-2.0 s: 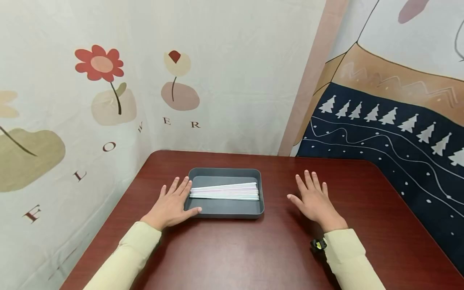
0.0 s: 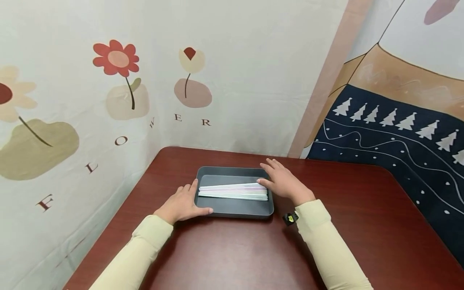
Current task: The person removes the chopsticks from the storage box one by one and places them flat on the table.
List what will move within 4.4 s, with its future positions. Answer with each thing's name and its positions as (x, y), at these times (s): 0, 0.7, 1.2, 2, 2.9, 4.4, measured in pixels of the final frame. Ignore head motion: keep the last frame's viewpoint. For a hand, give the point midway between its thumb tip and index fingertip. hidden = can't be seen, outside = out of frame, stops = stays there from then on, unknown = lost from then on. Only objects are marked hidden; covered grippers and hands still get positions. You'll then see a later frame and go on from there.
right hand: (253, 173) (235, 177) (227, 182) (227, 185) stops

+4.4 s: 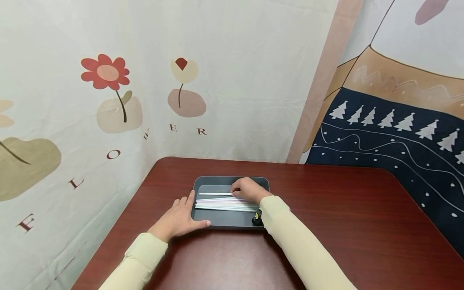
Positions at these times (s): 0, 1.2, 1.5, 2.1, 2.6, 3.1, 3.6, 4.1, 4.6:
cream chopstick: (231, 194) (240, 178) (260, 177) (304, 183) (313, 185) stops
right hand: (224, 195) (236, 178) (255, 178) (298, 183) (307, 186) (308, 189) (304, 183) (275, 176) (241, 180)

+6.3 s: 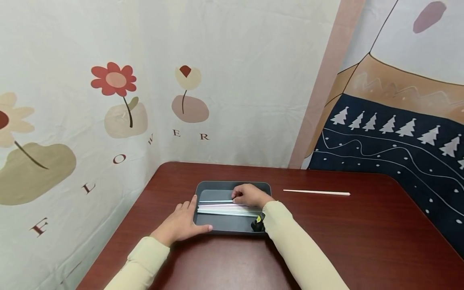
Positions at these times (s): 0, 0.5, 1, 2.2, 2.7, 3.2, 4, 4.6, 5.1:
light blue chopstick: (232, 201) (232, 200) (232, 200) (259, 188) (297, 190) (317, 198) stops
right hand: (226, 201) (227, 202) (227, 200) (254, 188) (291, 191) (311, 200) stops

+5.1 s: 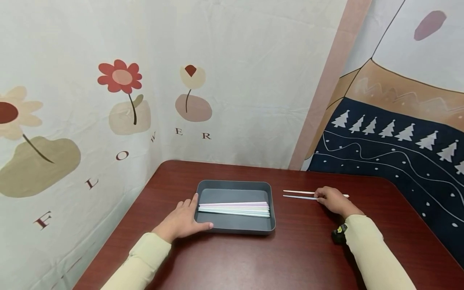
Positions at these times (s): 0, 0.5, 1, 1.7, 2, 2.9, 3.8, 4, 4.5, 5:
right hand: (311, 201) (311, 199) (290, 190) (252, 187) (241, 190) (223, 198) (224, 203) stops

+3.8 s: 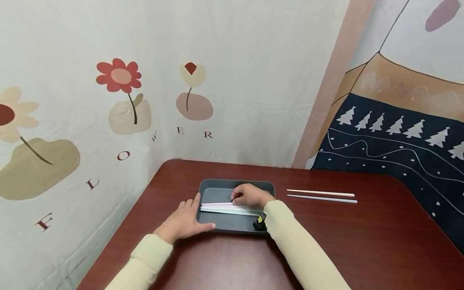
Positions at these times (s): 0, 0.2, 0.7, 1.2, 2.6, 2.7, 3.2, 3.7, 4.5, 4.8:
pink chopstick: (233, 203) (234, 203) (236, 199) (236, 199) (282, 190) (290, 191) (323, 202) stops
right hand: (226, 203) (226, 202) (227, 201) (227, 201) (274, 192) (281, 192) (314, 202) (317, 206) stops

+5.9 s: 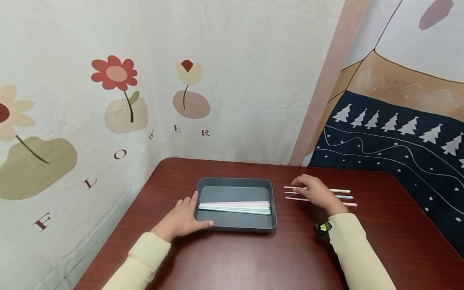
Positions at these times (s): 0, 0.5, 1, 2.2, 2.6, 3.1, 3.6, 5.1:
right hand: (287, 188) (253, 185) (234, 190) (226, 202) stops

